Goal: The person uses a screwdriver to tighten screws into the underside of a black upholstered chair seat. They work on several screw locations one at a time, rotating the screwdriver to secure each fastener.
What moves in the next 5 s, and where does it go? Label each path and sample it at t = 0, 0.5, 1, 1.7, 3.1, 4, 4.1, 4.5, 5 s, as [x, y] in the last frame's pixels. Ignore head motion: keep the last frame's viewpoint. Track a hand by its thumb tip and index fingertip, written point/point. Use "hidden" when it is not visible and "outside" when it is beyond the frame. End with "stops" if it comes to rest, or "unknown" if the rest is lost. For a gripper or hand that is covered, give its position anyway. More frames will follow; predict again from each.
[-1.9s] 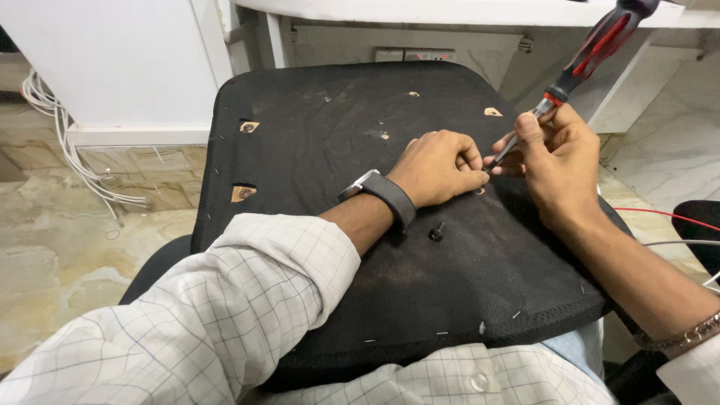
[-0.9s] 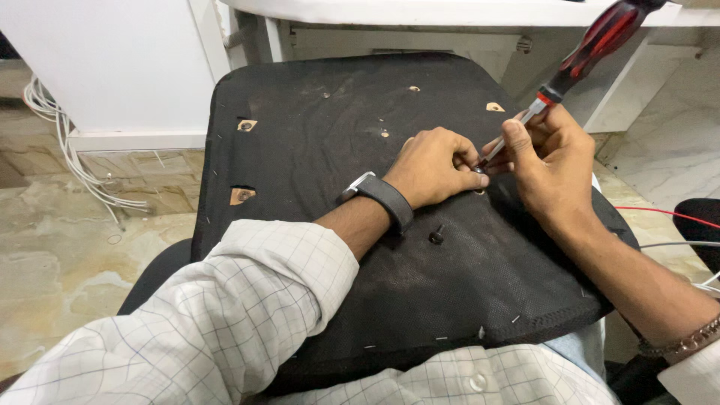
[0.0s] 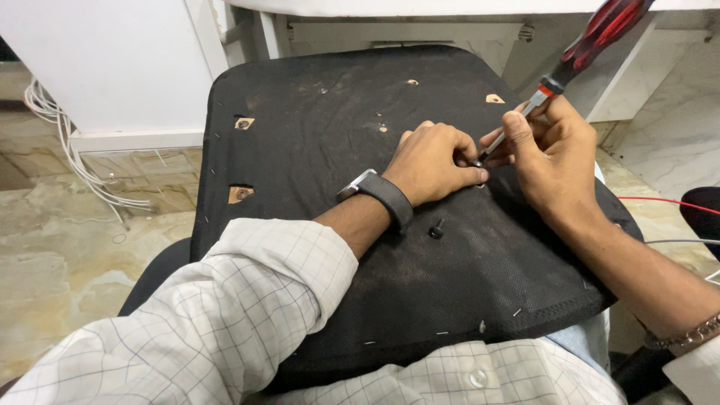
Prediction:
red and black screwdriver: [559, 78] [557, 79] [556, 78] [557, 78] [549, 75] [532, 76] [530, 76] [534, 79] [541, 84]
right hand: [511, 114]/[513, 115] [511, 114]/[511, 117] [511, 112]/[510, 114] [513, 113]/[512, 117] [506, 113]/[498, 129] [502, 122]/[484, 124] [498, 129]/[487, 132] [509, 121]/[496, 126] [516, 120]/[499, 122]

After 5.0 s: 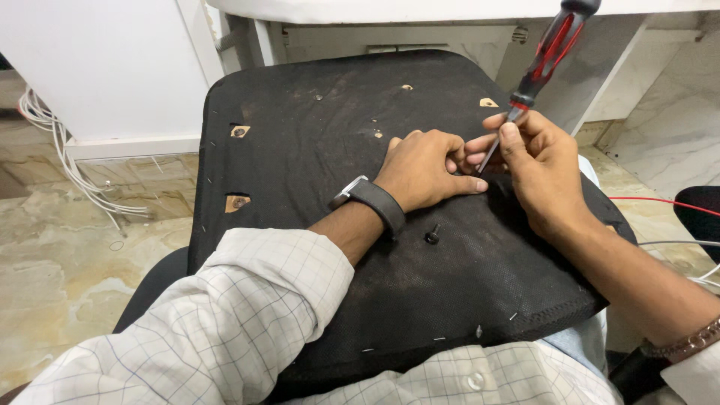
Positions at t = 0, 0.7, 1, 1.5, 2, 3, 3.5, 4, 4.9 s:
red and black screwdriver: [529, 89] [518, 91] [516, 91] [522, 97] [525, 95] [519, 90] [516, 90] [512, 95] [517, 89]
right hand: [505, 124]/[489, 127] [487, 127]/[493, 138] [497, 137]/[488, 138] [494, 140]/[475, 135] [489, 133]/[479, 139] [496, 128]/[477, 133] [497, 134]/[477, 135] [483, 136]/[478, 141] [496, 129]/[482, 135]

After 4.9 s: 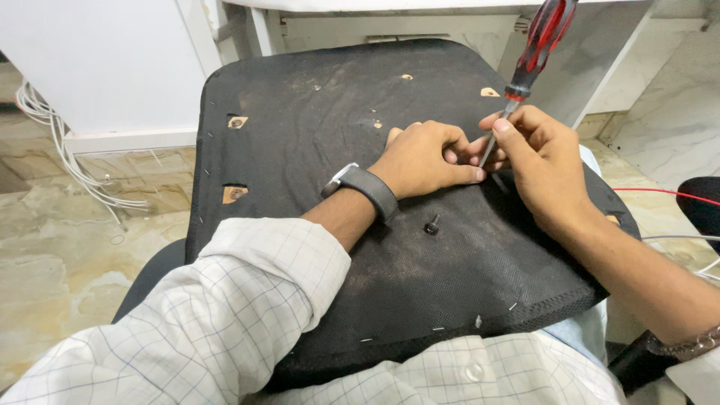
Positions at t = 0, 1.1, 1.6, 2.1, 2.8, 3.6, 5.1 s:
red and black screwdriver: [523, 80] [532, 91] [536, 92] [527, 87] [525, 83] [519, 87] [505, 88]
right hand: [502, 122]/[486, 128] [489, 136]/[502, 138] [486, 142]/[497, 149] [484, 141]/[496, 149] [501, 133]/[483, 136] [490, 138]/[484, 143] [484, 141]/[485, 146]

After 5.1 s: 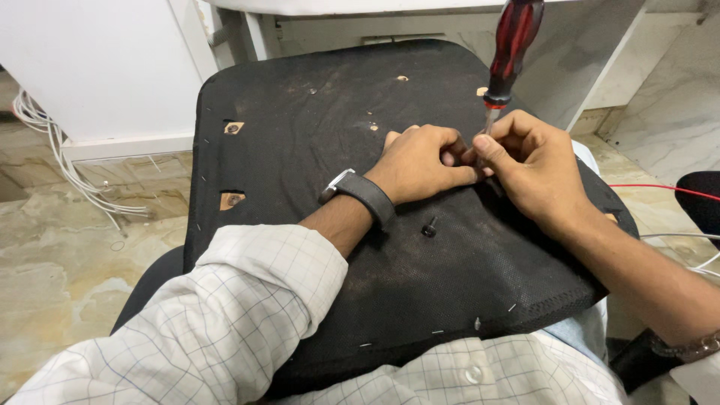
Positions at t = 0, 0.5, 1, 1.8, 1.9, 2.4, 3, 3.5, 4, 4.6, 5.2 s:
red and black screwdriver: [501, 85] [512, 82] [511, 80] [523, 84] [525, 85] [520, 80] [518, 81] stops
right hand: [480, 140]/[481, 145] [486, 132]/[488, 135] [487, 132]/[480, 132] [494, 122]/[488, 131] [490, 124]/[496, 132] [492, 125]/[481, 127] [490, 124]/[480, 127] [496, 126]/[481, 128] [496, 126]/[482, 131] [491, 130]/[486, 138] [486, 129]/[485, 136]

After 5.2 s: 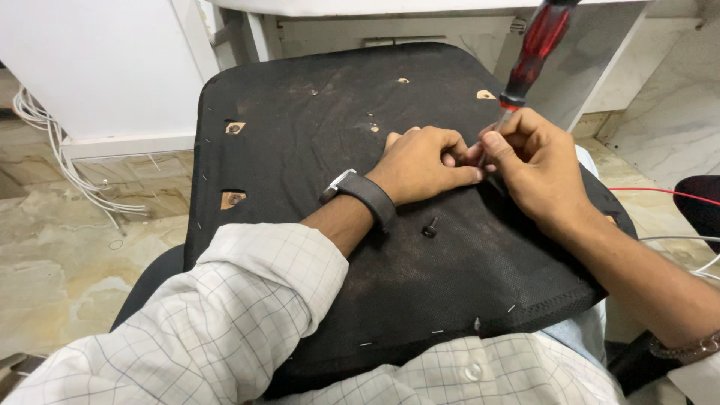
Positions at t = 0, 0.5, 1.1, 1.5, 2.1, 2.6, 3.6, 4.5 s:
right hand: [488, 132]/[486, 140] [489, 130]/[491, 138] [493, 133]/[480, 143] [502, 126]/[481, 135] [495, 133]/[480, 140] [494, 134]/[485, 139] [485, 135]/[485, 141] [501, 127]/[482, 124]

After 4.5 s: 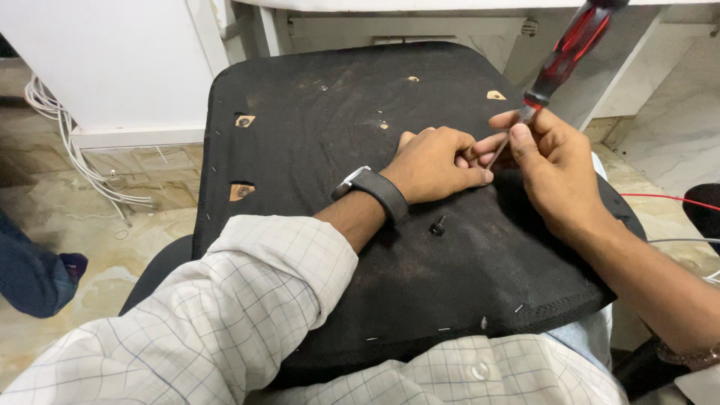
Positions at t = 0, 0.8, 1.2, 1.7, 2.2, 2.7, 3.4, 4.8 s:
red and black screwdriver: [543, 87] [537, 90] [540, 90] [532, 88] [530, 91] [536, 93] [532, 85] [509, 87]
right hand: [515, 126]/[496, 122] [505, 129]/[501, 138] [502, 131]/[508, 135] [504, 130]/[494, 137] [498, 137]/[495, 140] [501, 132]/[489, 129] [502, 138]/[494, 138] [493, 144]/[482, 137]

